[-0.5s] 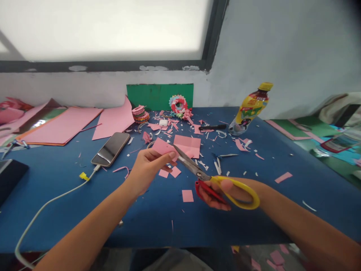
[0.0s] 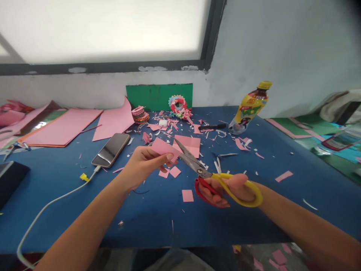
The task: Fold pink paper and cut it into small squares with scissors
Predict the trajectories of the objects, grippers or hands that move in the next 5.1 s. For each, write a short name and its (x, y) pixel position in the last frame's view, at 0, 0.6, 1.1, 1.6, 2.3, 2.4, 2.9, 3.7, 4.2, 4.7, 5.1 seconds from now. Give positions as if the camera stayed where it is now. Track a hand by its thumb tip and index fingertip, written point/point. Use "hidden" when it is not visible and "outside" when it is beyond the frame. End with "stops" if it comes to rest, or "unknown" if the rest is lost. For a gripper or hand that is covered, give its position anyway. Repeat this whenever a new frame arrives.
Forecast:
red and yellow scissors: (205, 174) (206, 176) (206, 175) (205, 174) (206, 157) (207, 155) (205, 166) (209, 172) (206, 177) (207, 183) (208, 185)
folded pink paper piece: (165, 149) (165, 148) (163, 145) (163, 148) (172, 153) (172, 154) (169, 148) (168, 153) (167, 154) (164, 162) (165, 164)
left hand: (174, 157)/(175, 159) (175, 160)/(175, 159) (173, 157)/(174, 157) (175, 161)/(177, 160) (180, 162)/(172, 169) (177, 162)/(168, 169) (173, 155)/(168, 151) (171, 150)/(170, 151) (178, 156)/(174, 162) (174, 170)/(171, 173) (173, 175)/(174, 177)
right hand: (239, 174)/(211, 195) (242, 168)/(212, 199) (242, 167)/(213, 199) (220, 176)/(212, 197) (229, 157)/(205, 176) (229, 157)/(206, 174) (208, 179)/(207, 176) (223, 183)/(216, 189) (214, 180)/(213, 197) (231, 176)/(218, 203) (219, 184)/(219, 208)

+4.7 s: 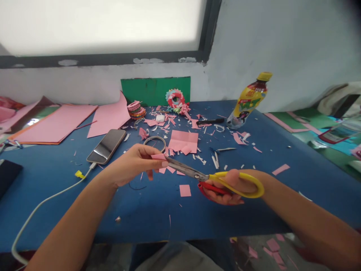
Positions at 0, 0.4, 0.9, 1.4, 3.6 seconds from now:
red and yellow scissors: (204, 178) (205, 180) (208, 172) (204, 176) (206, 144)
folded pink paper piece: (160, 157) (161, 159) (159, 146) (169, 159) hidden
left hand: (170, 165)/(167, 168) (168, 170)/(170, 172) (165, 155)/(163, 160) (175, 166)/(174, 172) unknown
right hand: (227, 170)/(214, 197) (216, 179)/(216, 203) (241, 166)/(219, 197) (239, 167)/(214, 199) (216, 141)/(206, 161)

